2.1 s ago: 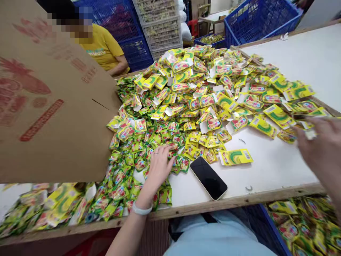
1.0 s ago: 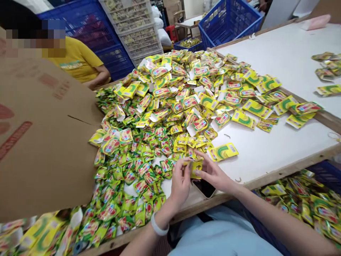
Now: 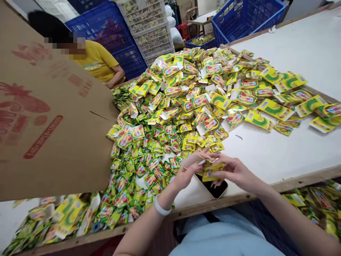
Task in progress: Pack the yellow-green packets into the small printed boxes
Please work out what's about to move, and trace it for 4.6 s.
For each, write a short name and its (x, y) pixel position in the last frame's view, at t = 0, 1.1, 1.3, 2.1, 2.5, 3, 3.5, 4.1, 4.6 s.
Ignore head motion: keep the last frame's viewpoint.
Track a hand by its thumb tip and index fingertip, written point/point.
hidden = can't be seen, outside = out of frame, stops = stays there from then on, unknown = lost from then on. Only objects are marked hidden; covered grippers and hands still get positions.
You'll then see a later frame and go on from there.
small yellow printed box: (199, 164) (205, 185) (210, 197) (300, 110) stops
yellow-green packets: hidden hidden hidden (211, 134) (189, 155) (228, 152) (233, 142) (214, 159) (224, 161)
small yellow printed box: (208, 124) (208, 124) (208, 124) (208, 124) (208, 124) (207, 124) (211, 132) (198, 164) (170, 149)
left hand: (201, 164)/(208, 157) (211, 197)/(210, 163) (224, 207)/(215, 161) (166, 156)/(169, 162) (188, 161)/(190, 162) (200, 134)/(199, 131) (206, 141)/(207, 128) (214, 167)/(205, 153) (156, 145)/(159, 144)
right hand: (217, 173)/(213, 170) (210, 181)/(210, 192) (215, 189)/(220, 200) (217, 141)/(216, 141) (195, 159)/(198, 158) (225, 154)/(223, 153) (231, 144)/(227, 139) (214, 160)/(209, 158) (223, 160)/(219, 159)

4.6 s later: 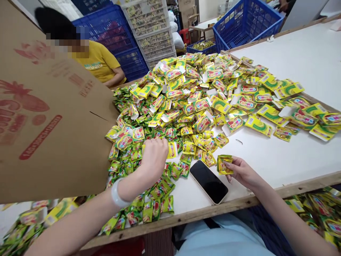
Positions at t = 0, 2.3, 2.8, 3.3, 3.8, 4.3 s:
small yellow printed box: (170, 150) (314, 101) (333, 112) stops
yellow-green packets: hidden hidden (192, 145) (206, 141) (244, 127) (217, 134)
small yellow printed box: hidden hidden hidden (206, 113) (205, 111) (209, 139)
left hand: (157, 146)/(160, 145) (190, 160)/(190, 156) (182, 152)/(182, 154) (201, 139)/(204, 145) (209, 117)/(206, 112) (222, 149)/(213, 136)
right hand: (224, 163)/(220, 162) (330, 126)/(324, 120) (189, 144)/(198, 142) (206, 142)/(204, 138) (245, 128)/(244, 130) (218, 136)/(214, 139)

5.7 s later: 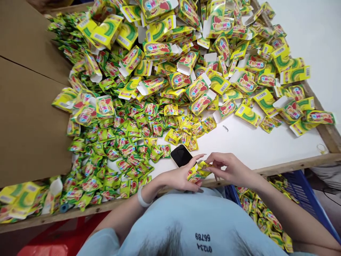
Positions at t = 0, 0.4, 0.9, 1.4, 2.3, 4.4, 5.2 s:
small yellow printed box: (321, 117) (321, 117) (321, 117) (321, 117) (321, 117) outside outside
small yellow printed box: (198, 171) (196, 174) (274, 135) (262, 132) stops
yellow-green packets: hidden hidden hidden (185, 139) (219, 138) hidden hidden
small yellow printed box: (202, 103) (202, 103) (202, 103) (202, 103) (194, 98) (289, 149) (289, 149)
left hand: (204, 195)/(206, 156) (207, 191)/(201, 149) (160, 155)/(166, 148) (174, 137)/(180, 137) (209, 108)/(198, 96) (209, 152)/(213, 141) (206, 150)/(210, 141)
right hand: (205, 170)/(205, 171) (205, 179)/(201, 183) (246, 131)/(253, 125) (201, 131)/(204, 134) (221, 139)/(218, 139) (305, 136)/(328, 137) outside

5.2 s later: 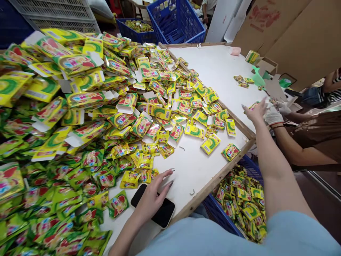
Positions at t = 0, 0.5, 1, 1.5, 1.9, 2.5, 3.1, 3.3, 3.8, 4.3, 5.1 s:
small yellow printed box: (255, 107) (244, 117) stops
small yellow printed box: (210, 144) (210, 144) (210, 144) (216, 142) (237, 106) stops
small yellow printed box: (230, 151) (230, 151) (239, 129) (249, 103) hidden hidden hidden hidden hidden hidden hidden
yellow-green packets: hidden hidden hidden hidden hidden hidden (159, 151) (159, 167) (151, 193) (160, 184) (184, 185)
left hand: (169, 184)/(171, 172) (169, 185)/(171, 173) (167, 184)/(169, 172) (165, 183)/(167, 171) (163, 184)/(167, 172) (140, 181)/(138, 170) (126, 172)/(127, 172) (124, 185)/(125, 188) (139, 191)/(139, 191) (151, 182)/(149, 174) (128, 192)/(132, 185)
right hand: (239, 111)/(256, 101) (235, 125)/(247, 109) unknown

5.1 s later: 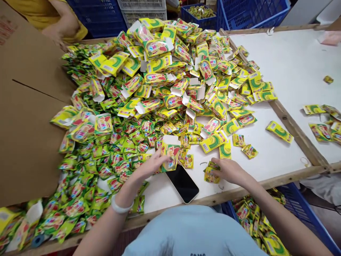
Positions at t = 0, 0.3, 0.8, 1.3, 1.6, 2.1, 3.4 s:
yellow-green packets: (212, 173) (205, 172) (205, 172) (195, 162) (195, 171) (188, 157) hidden
small yellow printed box: (170, 154) (175, 164) (179, 167) (187, 176) (189, 180) (183, 165) (243, 136)
left hand: (169, 156)/(172, 153) (180, 172)/(185, 173) (187, 178)/(187, 177) (198, 193)/(193, 185) (200, 199)/(197, 190) unknown
right hand: (212, 173)/(214, 169) (213, 176)/(209, 178) (205, 175)/(202, 175) (194, 168)/(196, 170) (196, 174)/(196, 173) (193, 157)/(189, 156) (222, 135)/(224, 130)

